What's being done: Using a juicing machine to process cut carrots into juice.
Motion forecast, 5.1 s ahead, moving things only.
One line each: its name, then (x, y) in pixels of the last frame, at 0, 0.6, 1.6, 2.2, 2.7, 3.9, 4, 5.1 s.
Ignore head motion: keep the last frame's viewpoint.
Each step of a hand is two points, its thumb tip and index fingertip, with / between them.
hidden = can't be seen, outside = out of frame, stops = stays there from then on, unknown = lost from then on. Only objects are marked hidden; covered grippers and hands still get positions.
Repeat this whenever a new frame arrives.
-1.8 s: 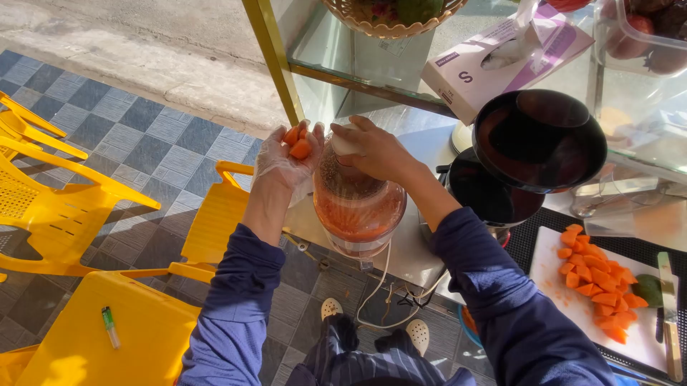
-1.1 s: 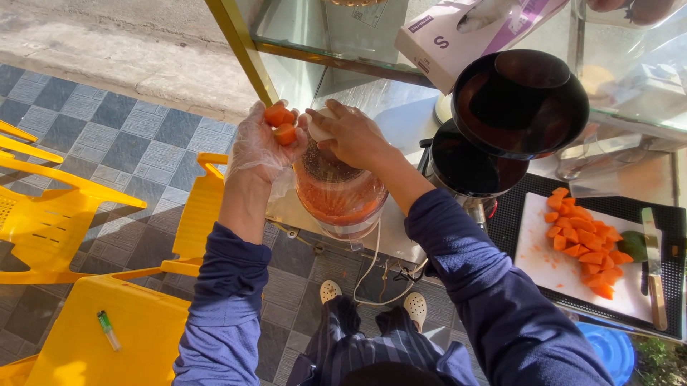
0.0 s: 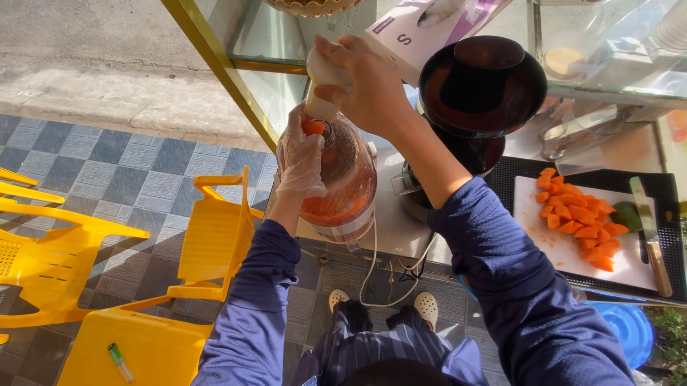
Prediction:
white plastic juicer pusher: (325, 81) (303, 123) (305, 127) (305, 137) (304, 129) hidden hidden (434, 124)
handful of carrot chunks: hidden hidden hidden hidden hidden (580, 229) (579, 225) (587, 206)
left hand: (317, 142)/(310, 104) (265, 116)/(289, 99) (265, 117)/(296, 106) (266, 118)/(290, 106) (260, 115)/(285, 101) (559, 231)/(565, 201) (556, 228)/(565, 203) (578, 174)/(586, 175)
right hand: (320, 92)/(318, 38) (305, 147)/(287, 111) (314, 143)/(295, 116) (312, 153)/(300, 118) (307, 144)/(298, 110) (592, 245)/(634, 238) (581, 240)/(618, 227) (627, 207)/(616, 188)

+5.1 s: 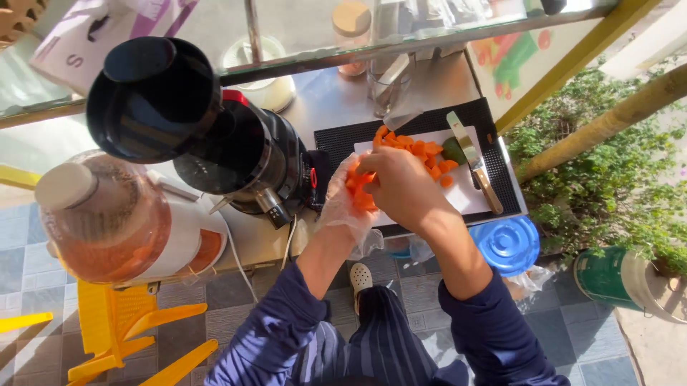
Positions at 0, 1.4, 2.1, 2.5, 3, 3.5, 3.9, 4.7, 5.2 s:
white plastic juicer pusher: (67, 190) (4, 134) (51, 177) (79, 188) (97, 192) (2, 135) (24, 156) (59, 182) (76, 182)
handful of carrot chunks: (361, 187) (53, 192) (25, 234) (27, 226) (22, 222) (40, 208) hidden hidden hidden
left hand: (350, 155)/(362, 152) (66, 192)/(45, 176) outside/(11, 209) outside/(18, 209) outside/(1, 201) (35, 191)/(14, 177) outside/(1, 194) outside/(5, 174) outside/(2, 178)
right hand: (373, 186)/(359, 169) outside (2, 210)/outside (55, 229)/(17, 189) (76, 222)/(34, 188) outside outside (45, 214)/outside (60, 221)/(11, 189)

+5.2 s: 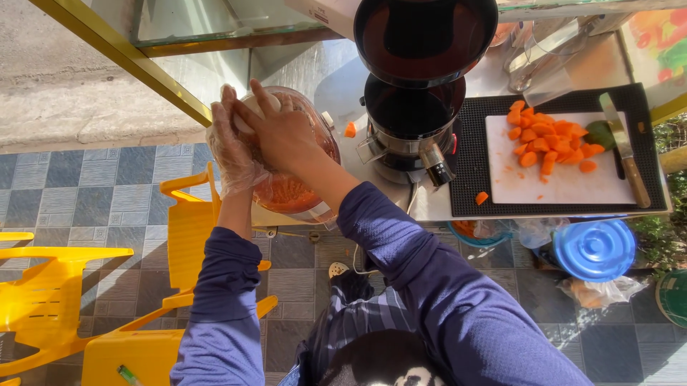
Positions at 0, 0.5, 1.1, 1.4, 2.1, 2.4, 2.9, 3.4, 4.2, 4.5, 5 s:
white plastic juicer pusher: (252, 113) (257, 113) (257, 113) (257, 113) (257, 113) (257, 113) (257, 113) (257, 113) (257, 113) (258, 110) (245, 55)
handful of carrot chunks: hidden hidden hidden hidden hidden hidden (548, 135) (542, 132) (511, 130) (268, 173) (249, 128)
left hand: (216, 113)/(226, 89) (363, 162)/(365, 161) (377, 166)/(366, 149) (380, 176)/(376, 164) (484, 178)/(481, 173) (495, 180)/(495, 170) (527, 146)/(536, 117) (530, 130)/(534, 123) (477, 81)/(498, 80) (245, 154)/(251, 154) (240, 98)/(237, 100)
right hand: (259, 140)/(231, 101) (392, 151)/(366, 135) (406, 182)/(381, 165) (413, 170)/(387, 149) (536, 125)/(526, 110) (570, 139)/(577, 127) (556, 145)/(572, 125) (542, 141)/(552, 118) (533, 119)/(507, 90) (271, 114)/(258, 97) (234, 72)/(205, 16)

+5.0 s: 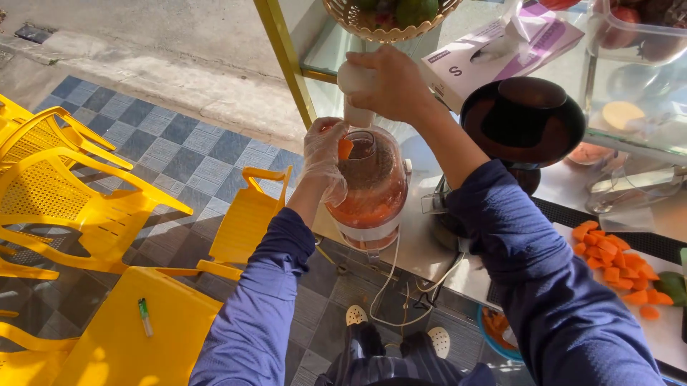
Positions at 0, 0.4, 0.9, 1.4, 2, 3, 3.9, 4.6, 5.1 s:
white plastic juicer pusher: (357, 91) (387, 80) (373, 97) (371, 103) (372, 120) (362, 121) (377, 103) (362, 135) (352, 124)
handful of carrot chunks: (341, 145) (353, 129) hidden hidden (338, 141) (334, 138) hidden hidden hidden
left hand: (345, 122)/(341, 121) (371, 134)/(361, 130) (357, 125)/(358, 114) (360, 129)/(358, 120) (329, 131)/(335, 127) (323, 115)/(326, 118) (346, 120)/(353, 104) (342, 119)/(350, 108) (328, 115)/(342, 102)
right hand: (353, 103)/(350, 60) (380, 91)/(386, 37) (362, 109)/(368, 61) (355, 108)/(360, 67) (363, 135)/(353, 99) (361, 129)/(356, 91) (370, 107)/(374, 65) (357, 149)/(349, 116) (356, 143)/(344, 110)

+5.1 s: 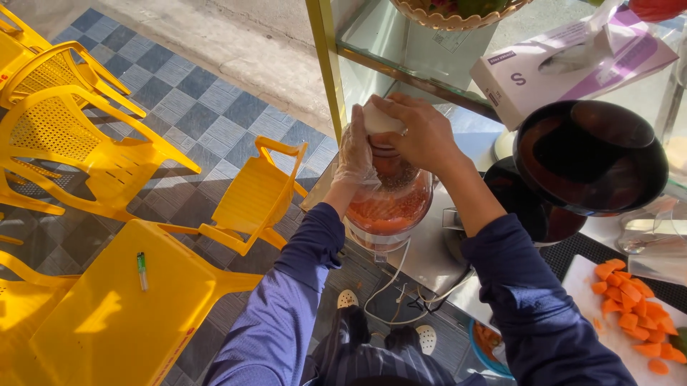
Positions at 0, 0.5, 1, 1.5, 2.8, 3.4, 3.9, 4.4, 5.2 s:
white plastic juicer pusher: (381, 119) (377, 123) (380, 132) (416, 136) (416, 136) (416, 136) (416, 136) (356, 130) (415, 82)
handful of carrot chunks: hidden hidden hidden hidden (599, 296) (604, 291) (584, 233) (292, 138) (371, 122)
left hand: (357, 106)/(375, 93) (347, 105)/(357, 84) (353, 105)/(367, 88) (601, 221)/(614, 182) (582, 299)/(606, 283) (588, 264)/(591, 266) (564, 180)/(575, 170) (286, 113)/(285, 114) (386, 122)/(385, 110)
right hand: (382, 143)/(377, 103) (384, 139)/(375, 104) (385, 148)/(379, 117) (607, 237)/(630, 198) (596, 311)/(618, 300) (642, 309)/(651, 286) (611, 241)/(627, 196) (349, 147)/(349, 106) (397, 99)/(422, 35)

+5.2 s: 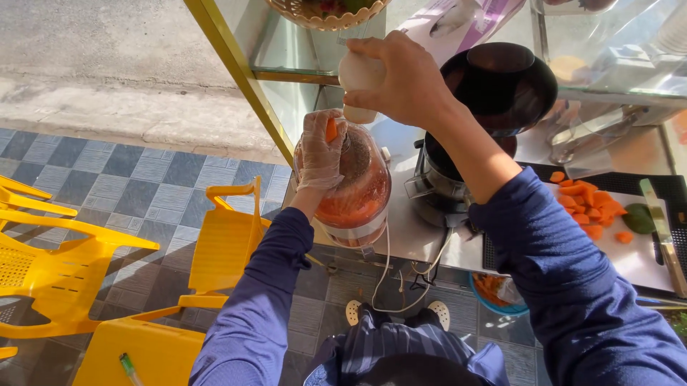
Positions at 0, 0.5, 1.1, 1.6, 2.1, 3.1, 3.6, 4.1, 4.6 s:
white plastic juicer pusher: (361, 83) (336, 87) (312, 127) (312, 134) (309, 141) (322, 113) (319, 123) (312, 131) (315, 137)
handful of carrot chunks: (332, 130) (301, 126) (276, 139) (306, 163) (298, 166) hidden hidden hidden hidden
left hand: (345, 126)/(340, 115) (320, 120)/(310, 110) (287, 128)/(281, 128) (314, 157)/(307, 150) (310, 163)/(302, 157) (300, 123)/(301, 113) (301, 132)/(298, 114) (301, 138)/(283, 116) (299, 137)/(286, 114)
right hand: (351, 101)/(354, 42) (326, 100)/(331, 46) (311, 149)/(302, 110) (306, 153)/(301, 117) (305, 154)/(302, 124) (312, 110)/(314, 74) (308, 153)/(298, 113) (308, 147)/(301, 112) (312, 154)/(304, 124)

